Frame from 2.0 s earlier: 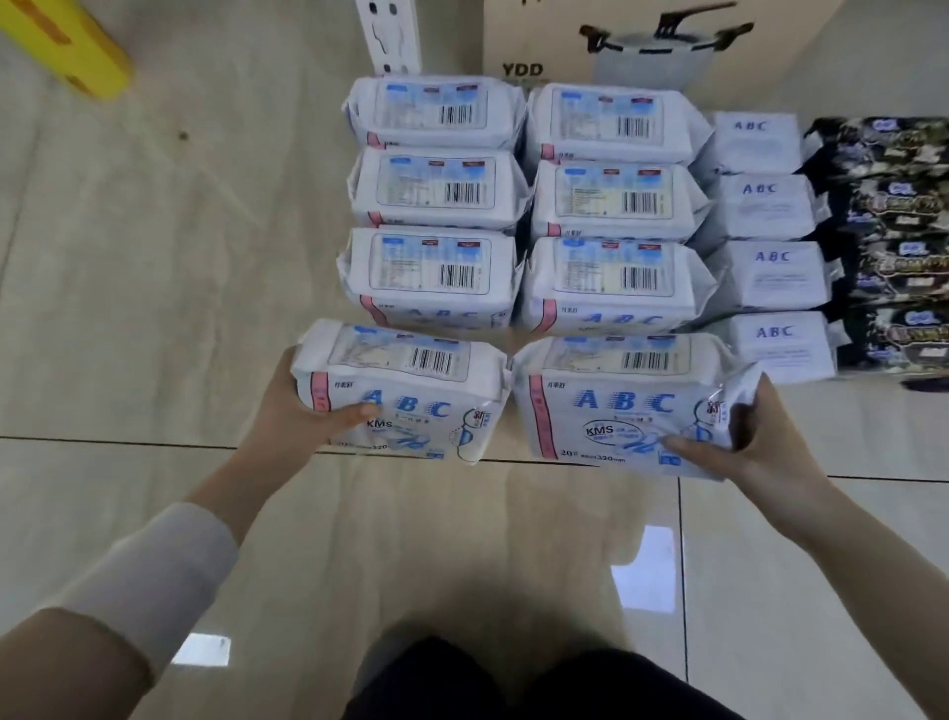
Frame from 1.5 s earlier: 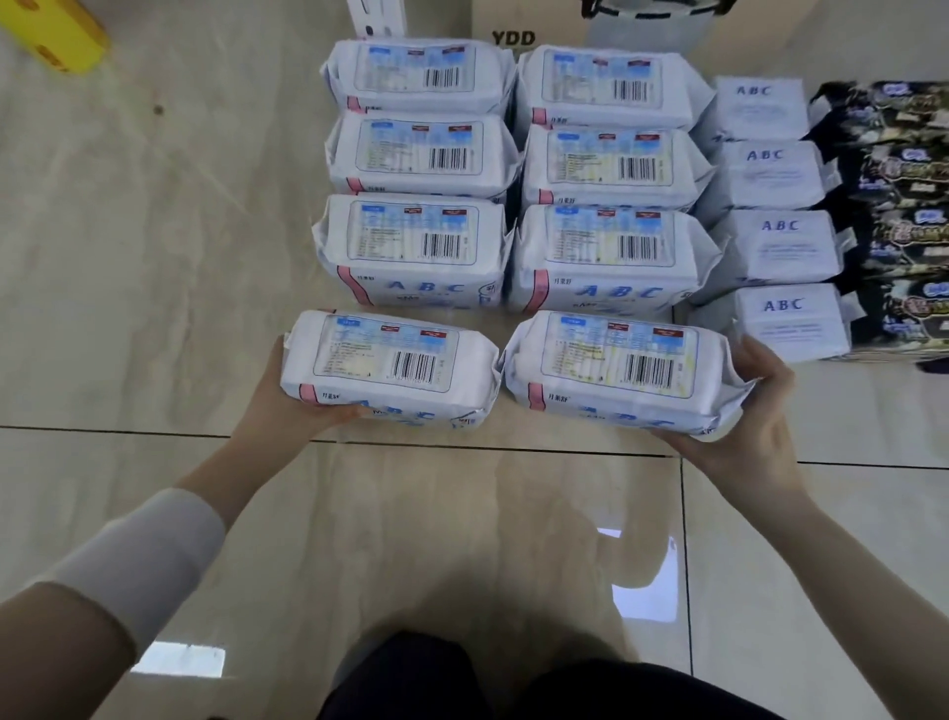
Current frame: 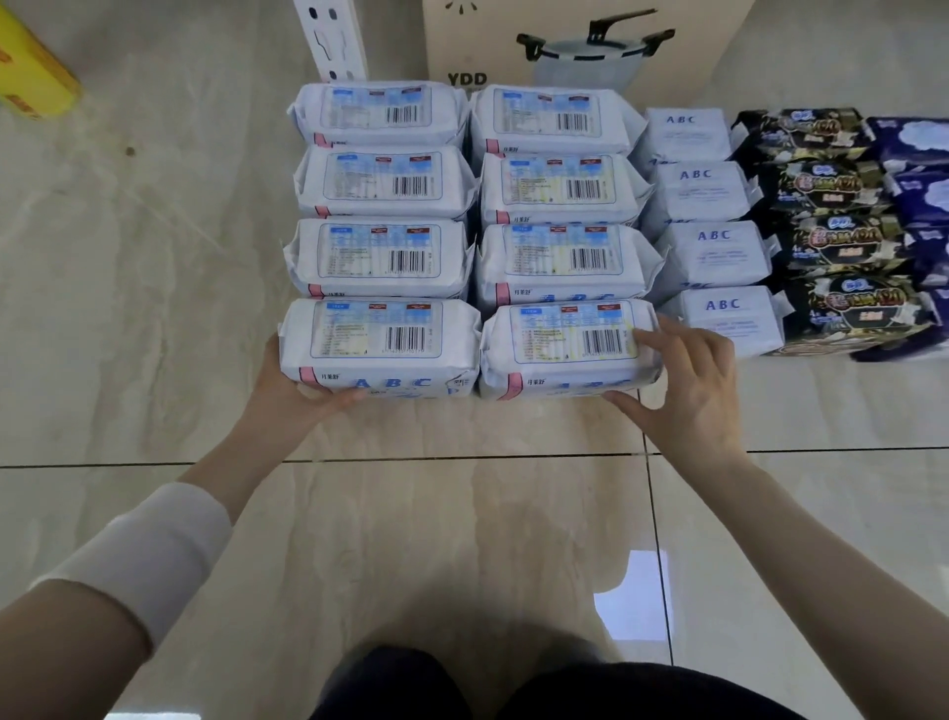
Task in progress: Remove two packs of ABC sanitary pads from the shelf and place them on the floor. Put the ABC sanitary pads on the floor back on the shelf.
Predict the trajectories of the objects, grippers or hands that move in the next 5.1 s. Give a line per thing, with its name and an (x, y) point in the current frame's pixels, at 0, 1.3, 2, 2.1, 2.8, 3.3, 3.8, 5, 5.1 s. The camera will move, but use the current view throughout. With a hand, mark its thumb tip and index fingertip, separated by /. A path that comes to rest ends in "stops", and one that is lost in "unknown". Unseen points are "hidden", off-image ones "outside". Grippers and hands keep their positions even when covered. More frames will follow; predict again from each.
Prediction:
white ABC pad pack with pink stripe: (380, 347) (380, 349) (367, 352) (355, 359) hidden hidden hidden hidden hidden
left hand: (371, 395)/(353, 321) (355, 398)/(309, 314) (358, 400)/(338, 332) (336, 415)/(300, 346) unknown
right hand: (604, 389)/(643, 337) (596, 397)/(658, 292) (583, 382)/(641, 329) (585, 384)/(643, 328) unknown

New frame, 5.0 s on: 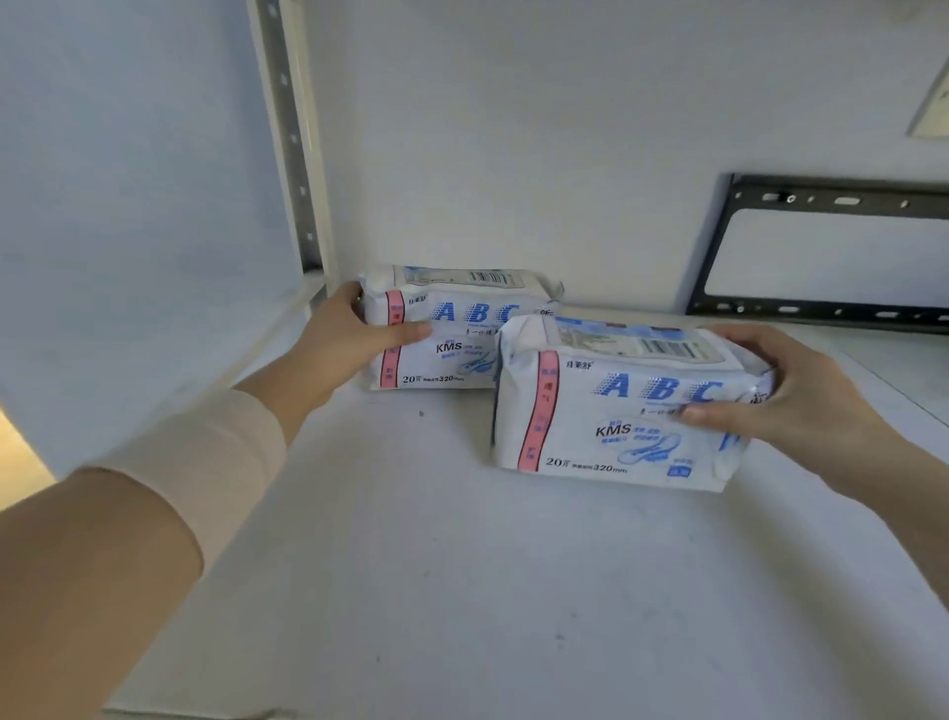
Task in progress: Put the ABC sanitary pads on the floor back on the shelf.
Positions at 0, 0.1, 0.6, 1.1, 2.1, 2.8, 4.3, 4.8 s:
white ABC pad pack with pink stripe: (452, 327) (451, 325) (440, 326) (437, 320) (432, 314) (430, 306) stops
white ABC pad pack with pink stripe: (626, 401) (637, 384) (624, 349) (630, 336) (596, 325) (605, 316) stops
left hand: (432, 328)/(400, 292) (427, 323)/(400, 289) (410, 328)/(411, 300) (399, 316)/(398, 284) (402, 308)/(403, 278) (388, 381)/(359, 329) outside outside
right hand: (680, 423)/(694, 342) (682, 395)/(702, 326) (663, 360)/(723, 286) (658, 350)/(677, 317) (627, 330)/(645, 313) (625, 414)/(705, 372) outside outside

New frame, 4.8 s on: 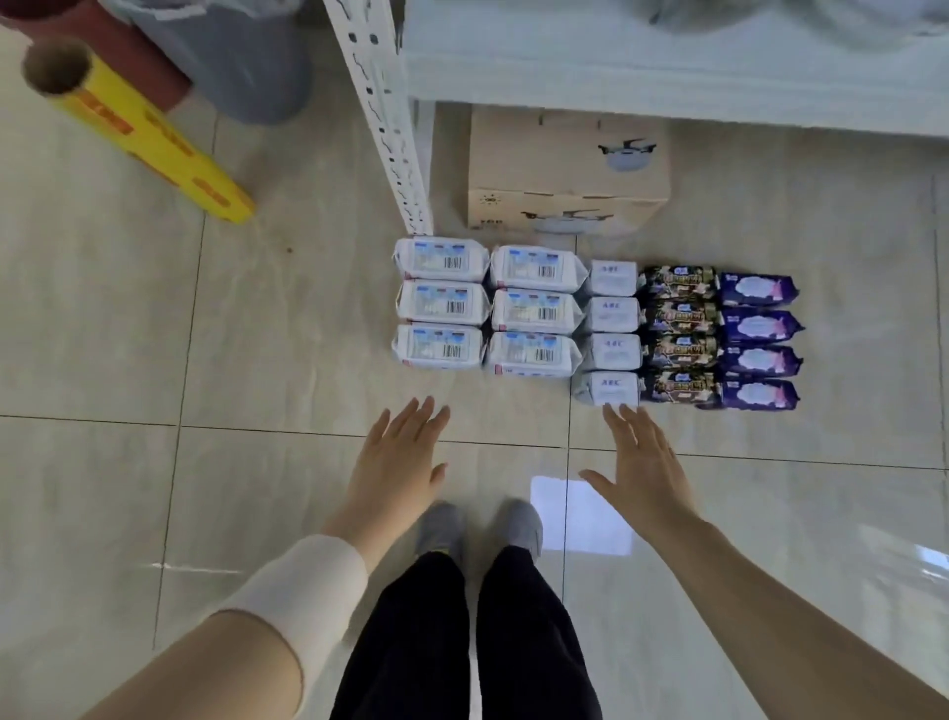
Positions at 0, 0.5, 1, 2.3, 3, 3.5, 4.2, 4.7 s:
left hand: (447, 447)/(448, 389) (432, 378)/(437, 332) (417, 376)/(429, 333) unknown
right hand: (579, 457)/(609, 391) (537, 385)/(542, 333) (545, 382)/(538, 337) unknown

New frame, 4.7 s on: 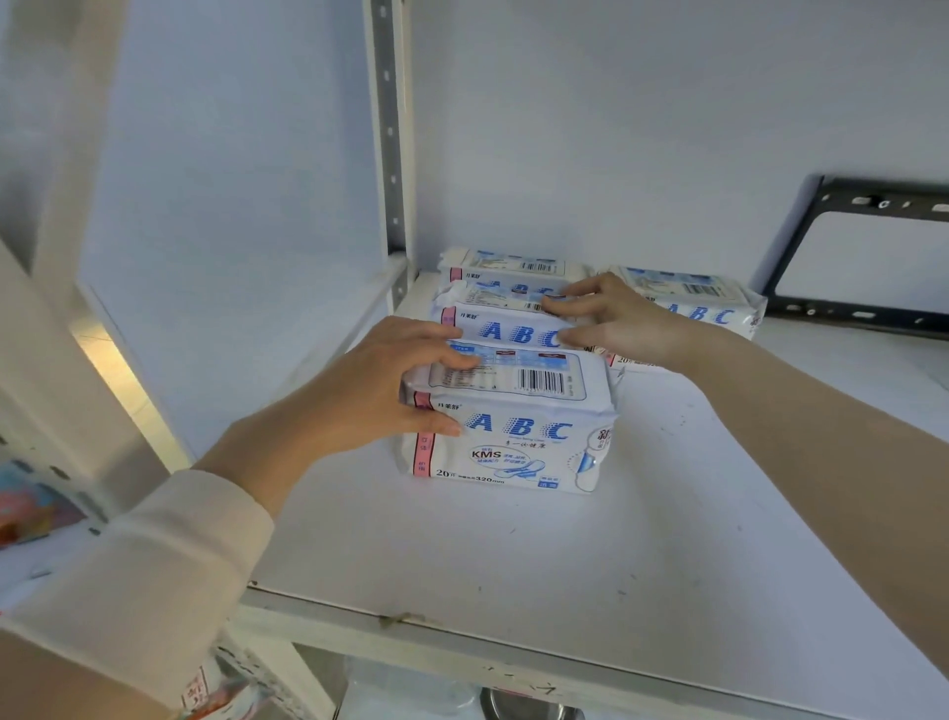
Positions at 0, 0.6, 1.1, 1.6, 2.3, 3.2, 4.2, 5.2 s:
white ABC pad pack with pink stripe: (509, 417) (507, 400) stops
left hand: (460, 431)/(484, 359) (458, 404)/(484, 332) (460, 407)/(481, 329) (458, 407)/(455, 334) outside outside outside unknown
right hand: (550, 332)/(536, 298) (540, 313)/(534, 297) (544, 307)/(536, 297) (557, 409)/(561, 369) outside outside outside outside

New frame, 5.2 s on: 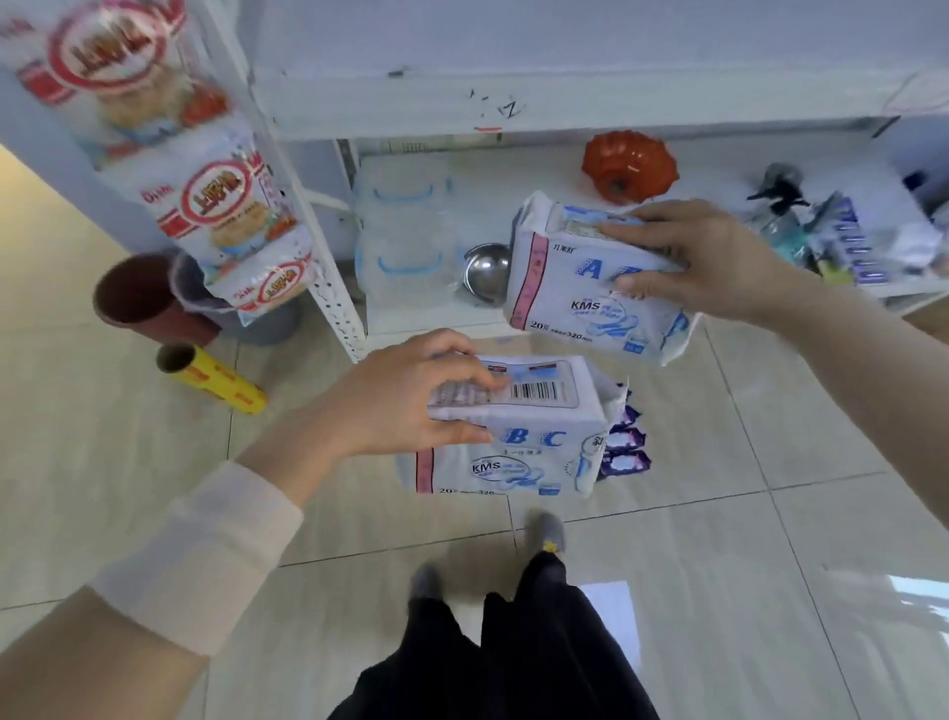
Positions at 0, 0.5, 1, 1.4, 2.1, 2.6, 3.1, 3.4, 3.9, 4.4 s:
white ABC pad pack with pink stripe: (507, 426) (723, 167) outside outside outside outside outside outside outside outside
white ABC pad pack with pink stripe: (601, 279) (794, 4) outside outside outside outside outside outside outside outside
left hand: (491, 439)/(500, 386) (721, 171)/(717, 101) outside outside outside outside outside outside outside (453, 233)/(447, 197)
right hand: (607, 289)/(604, 230) outside outside outside outside outside outside outside outside (521, 237)/(520, 212)

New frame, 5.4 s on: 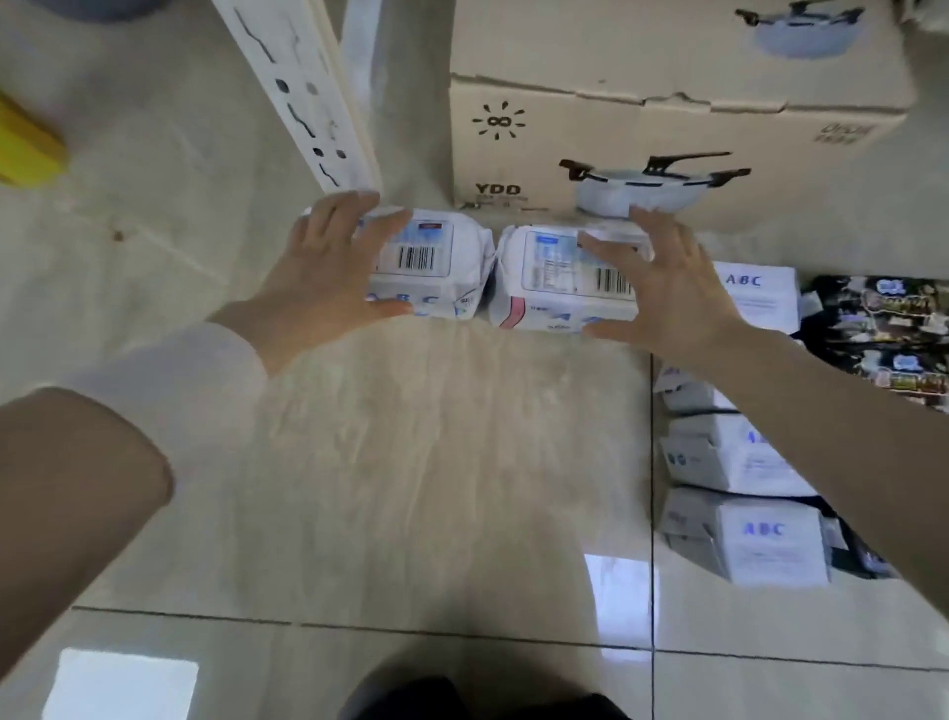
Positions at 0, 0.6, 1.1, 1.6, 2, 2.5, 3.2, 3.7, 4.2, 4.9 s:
white ABC pad pack with pink stripe: (415, 264) (408, 284) (378, 387) hidden hidden hidden hidden hidden hidden hidden
white ABC pad pack with pink stripe: (571, 278) (568, 279) (558, 214) hidden hidden hidden hidden hidden hidden hidden
left hand: (403, 307)/(398, 211) (392, 330)/(400, 249) (341, 473)/(369, 332) unknown
right hand: (585, 325)/(588, 233) (570, 313)/(563, 248) (572, 232)/(572, 134) unknown

